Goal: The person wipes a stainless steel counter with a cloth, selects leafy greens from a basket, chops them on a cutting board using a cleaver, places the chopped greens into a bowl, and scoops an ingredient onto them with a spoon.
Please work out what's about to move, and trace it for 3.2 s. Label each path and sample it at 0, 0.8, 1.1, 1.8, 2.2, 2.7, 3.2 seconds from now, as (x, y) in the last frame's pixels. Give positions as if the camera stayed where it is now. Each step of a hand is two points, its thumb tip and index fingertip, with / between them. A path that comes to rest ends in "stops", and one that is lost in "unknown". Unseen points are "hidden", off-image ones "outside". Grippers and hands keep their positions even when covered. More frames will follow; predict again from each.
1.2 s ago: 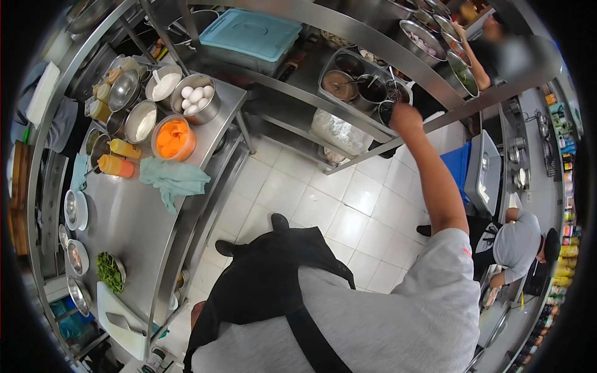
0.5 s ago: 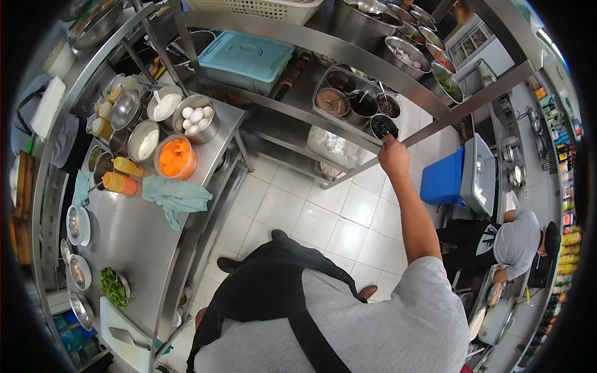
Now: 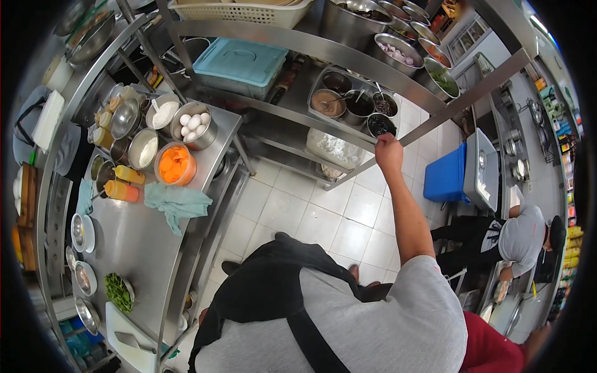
small metal spoon: (383, 131) (363, 132) (199, 176) (97, 298) (90, 301) stops
left hand: (215, 305)/(214, 303) (220, 311)/(218, 308) (199, 299)/(204, 297) (99, 300)/(97, 302) (95, 301)/(94, 301) (91, 294)/(89, 295) (97, 292)/(94, 291)
right hand: (381, 141)/(381, 138) (367, 139)/(366, 136) (220, 183)/(217, 178) (100, 292)/(99, 293) (95, 295)/(92, 296) (90, 291)/(87, 292) (95, 293)/(91, 295)

